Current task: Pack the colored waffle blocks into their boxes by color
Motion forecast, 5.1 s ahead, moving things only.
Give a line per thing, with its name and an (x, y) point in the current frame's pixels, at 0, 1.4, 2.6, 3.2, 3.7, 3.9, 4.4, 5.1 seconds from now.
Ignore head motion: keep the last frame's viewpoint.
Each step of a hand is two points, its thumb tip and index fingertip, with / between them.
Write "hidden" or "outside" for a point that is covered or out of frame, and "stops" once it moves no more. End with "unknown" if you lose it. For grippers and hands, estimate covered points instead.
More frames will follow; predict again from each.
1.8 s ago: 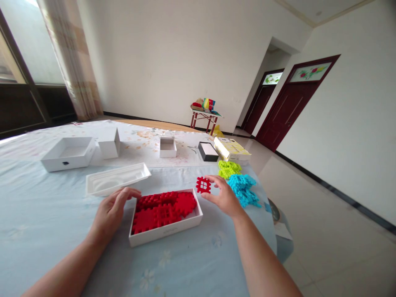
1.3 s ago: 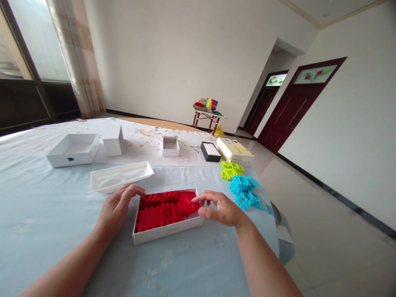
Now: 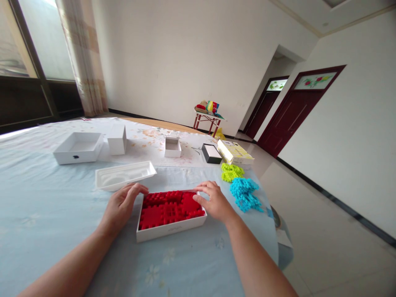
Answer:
white box of red waffle blocks: (171, 214) (171, 214) (171, 214) (171, 214) (171, 214) (171, 214) (171, 214) (172, 228)
white molded tray with round recess: (126, 175) (126, 175) (126, 158) (160, 170) (191, 173) (189, 187) (171, 207) (173, 207)
left hand: (140, 187)/(147, 195) (140, 186)/(147, 193) (122, 172)/(122, 174) (162, 184)/(163, 172) (139, 171)/(147, 174) (125, 175)/(133, 179) (135, 181)/(141, 188) (154, 194)/(159, 195)
right hand: (195, 198)/(193, 192) (196, 207)/(194, 206) (208, 190)/(206, 191) (177, 196)/(185, 167) (199, 192)/(204, 168) (203, 200)/(204, 176) (191, 215)/(184, 187) (194, 215)/(192, 181)

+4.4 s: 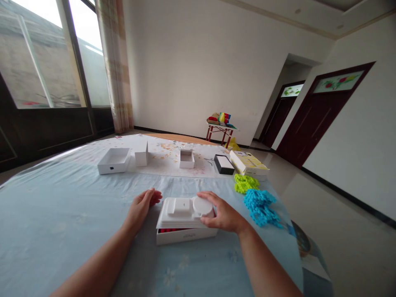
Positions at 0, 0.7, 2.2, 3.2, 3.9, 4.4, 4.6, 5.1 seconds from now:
white box of red waffle blocks: (186, 233) (187, 232) (199, 189) (209, 170) stops
white molded tray with round recess: (186, 212) (188, 213) (202, 179) (211, 161) stops
white box with gray interior: (187, 158) (187, 158) (187, 158) (187, 158) (183, 158) (177, 176) (175, 188) (174, 186)
left hand: (156, 188)/(161, 195) (172, 200)/(176, 202) (153, 188)/(162, 189) (156, 190)/(166, 194) (157, 189)/(168, 195) (152, 188)/(163, 193) (152, 189)/(162, 191) (167, 198)/(171, 200)
right hand: (204, 222)/(198, 195) (207, 222)/(204, 190) (213, 198)/(221, 176) (208, 172)/(225, 166) (187, 168)/(185, 160) (176, 180)/(175, 181) (181, 167)/(180, 168) (185, 166)/(186, 164)

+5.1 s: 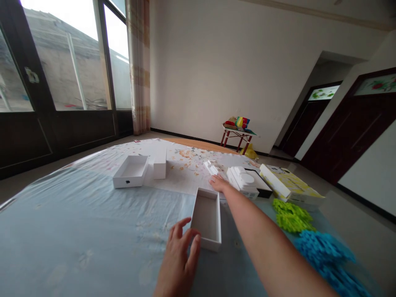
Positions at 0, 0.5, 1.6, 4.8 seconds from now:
white box with gray interior: (206, 219) (205, 241) (229, 291) (230, 283)
glossy white molded insert: (212, 168) (210, 191) (217, 218) (217, 218)
left hand: (199, 241)/(202, 241) (179, 234)/(186, 254) (210, 250)/(207, 240) (209, 250)/(209, 252)
right hand: (210, 181)/(210, 178) (222, 210)/(218, 206) (254, 246)/(245, 231) unknown

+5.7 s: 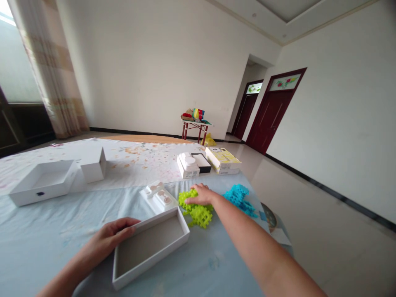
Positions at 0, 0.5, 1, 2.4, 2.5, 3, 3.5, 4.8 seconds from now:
white box with gray interior: (150, 246) (140, 253) (137, 255) (139, 253) (139, 254) (140, 251) (141, 251) (137, 256)
pile of green waffle blocks: (196, 208) (196, 217) (194, 217) (190, 219) stops
green window waffle blocks: hidden hidden hidden (201, 221) (202, 218) (214, 211) (190, 219) (119, 268)
left hand: (138, 227)/(143, 228) (129, 230)/(136, 231) (126, 232)/(134, 232) (126, 234)/(133, 233) (126, 233)/(133, 232) (120, 225)/(130, 224) (118, 226)/(130, 229) (118, 227)/(130, 232)
right hand: (187, 205)/(190, 189) (188, 199)/(190, 184) (193, 213)/(194, 193) (196, 232)/(198, 209) (202, 225)/(204, 205) (213, 217)/(217, 201) (186, 232)/(184, 199) (128, 269)/(124, 249)

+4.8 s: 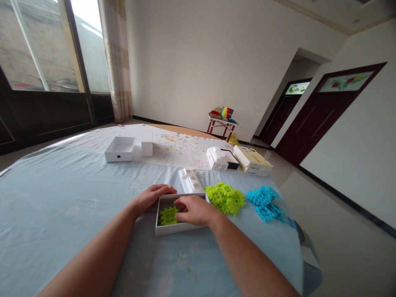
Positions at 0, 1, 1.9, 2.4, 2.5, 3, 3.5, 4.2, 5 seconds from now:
solid green waffle blocks: hidden (232, 202) (233, 186) (225, 188) (225, 188) (223, 186) (224, 188) (214, 187) (168, 215)
left hand: (173, 187)/(177, 194) (169, 182)/(173, 187) stops
right hand: (177, 218)/(172, 205) (231, 210)/(234, 198) (231, 187)/(235, 179) (223, 189)/(229, 183) (223, 191)/(229, 183) (223, 188)/(226, 178) (224, 191)/(225, 181) (214, 193)/(213, 176) (180, 209)/(171, 195)

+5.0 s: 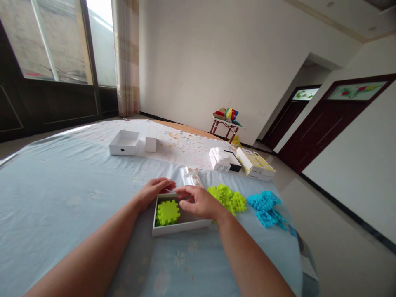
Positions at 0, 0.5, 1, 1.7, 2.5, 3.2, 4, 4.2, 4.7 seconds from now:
stack of green waffle blocks: hidden hidden hidden hidden (215, 196) (225, 193) (232, 206) (230, 208) (215, 199)
right hand: (181, 207)/(173, 193) (183, 208)/(173, 206) (162, 230)/(163, 204) (218, 189)/(217, 182) (213, 202)/(213, 187) (222, 195)/(228, 183) (234, 216)/(230, 196) (235, 219)/(226, 199) (215, 213)/(210, 188)

